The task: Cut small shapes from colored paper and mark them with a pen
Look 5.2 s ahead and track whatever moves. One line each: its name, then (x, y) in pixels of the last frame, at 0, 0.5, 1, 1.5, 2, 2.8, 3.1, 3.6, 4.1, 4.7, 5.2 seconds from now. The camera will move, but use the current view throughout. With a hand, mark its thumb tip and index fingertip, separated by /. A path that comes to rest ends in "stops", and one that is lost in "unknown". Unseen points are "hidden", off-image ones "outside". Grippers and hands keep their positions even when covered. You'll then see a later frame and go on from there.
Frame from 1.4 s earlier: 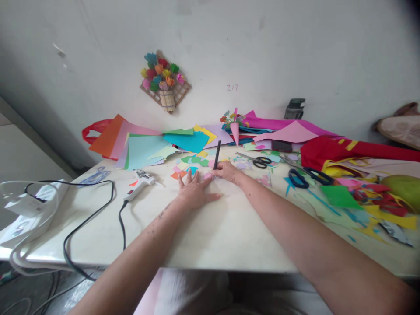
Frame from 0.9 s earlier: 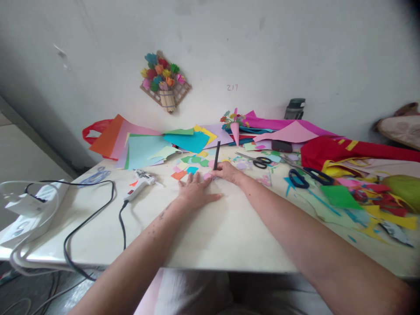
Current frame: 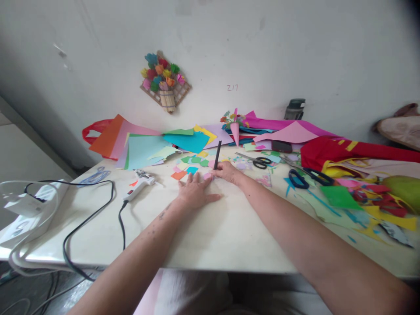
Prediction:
left hand: (222, 196)/(210, 177) (222, 196)/(211, 177) (222, 196)/(211, 177) (219, 190)/(210, 178) (211, 187)/(207, 178) (210, 188)/(206, 178) unknown

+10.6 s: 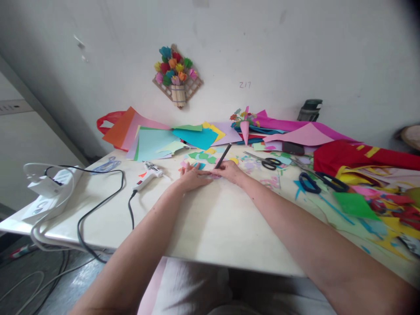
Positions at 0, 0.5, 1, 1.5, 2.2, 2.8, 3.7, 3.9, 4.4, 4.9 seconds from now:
black pen: (223, 157) (223, 157) (223, 156) (222, 155) (223, 154) (221, 155) (231, 154) (231, 155) (232, 155) (229, 160)
right hand: (210, 171)/(212, 172) (211, 172)/(212, 172) (211, 172)/(212, 173) (211, 172)/(213, 174) (211, 169)/(212, 171) (211, 170)/(212, 172) (216, 160)/(215, 161) stops

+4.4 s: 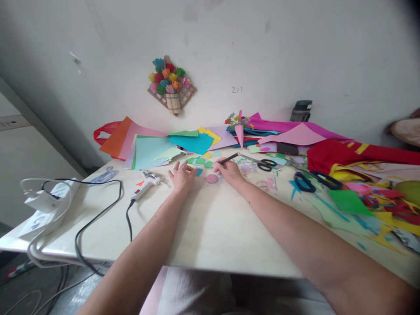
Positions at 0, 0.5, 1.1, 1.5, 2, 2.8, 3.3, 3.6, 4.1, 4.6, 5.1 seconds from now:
black pen: (228, 158) (226, 164) (226, 168) (226, 168) (245, 154) (257, 150) (254, 152) (251, 154) stops
pink paper circle: (212, 179) (210, 177) (200, 168) (206, 170) (225, 151) (241, 146) (239, 149) (236, 153) stops
lavender paper circle: hidden hidden (209, 177) (209, 177) (211, 177) (227, 174) (240, 176) stops
left hand: (196, 169)/(196, 172) (215, 179)/(207, 181) (203, 168)/(198, 177) (209, 171)/(205, 177) (211, 176)/(204, 175) (228, 174)/(220, 178) (210, 159)/(208, 161) (204, 164)/(205, 164) (205, 165)/(204, 162) (211, 168)/(210, 174) (211, 165)/(204, 164)
right hand: (216, 164)/(214, 164) (214, 165)/(212, 165) (214, 165)/(212, 165) (208, 167)/(208, 169) (227, 149)/(227, 152) (242, 145)/(241, 148) (239, 147)/(238, 151) (236, 150)/(236, 154) stops

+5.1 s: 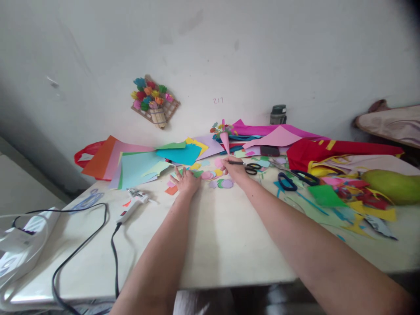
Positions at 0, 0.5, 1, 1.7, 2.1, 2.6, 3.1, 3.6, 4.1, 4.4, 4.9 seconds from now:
black pen: (234, 163) (233, 164) (235, 161) (226, 167) (222, 168) (223, 168) (222, 170) (221, 171) (223, 171) (220, 181) (215, 183)
pink paper circle: (219, 164) (218, 165) (218, 162) (207, 171) (206, 173) (205, 175) (206, 175) (205, 176) (201, 176) stops
left hand: (200, 175)/(194, 175) (198, 178)/(196, 178) (198, 171)/(195, 172) (205, 177)/(201, 177) stops
right hand: (221, 160)/(222, 165) (220, 162)/(220, 166) (219, 159)/(219, 162) (209, 168)/(212, 170) (207, 170)/(209, 173) (210, 163)/(211, 172) (207, 170)/(212, 174) (206, 172)/(210, 176) (220, 168)/(219, 163) (223, 175)/(218, 170) (226, 168)/(224, 164)

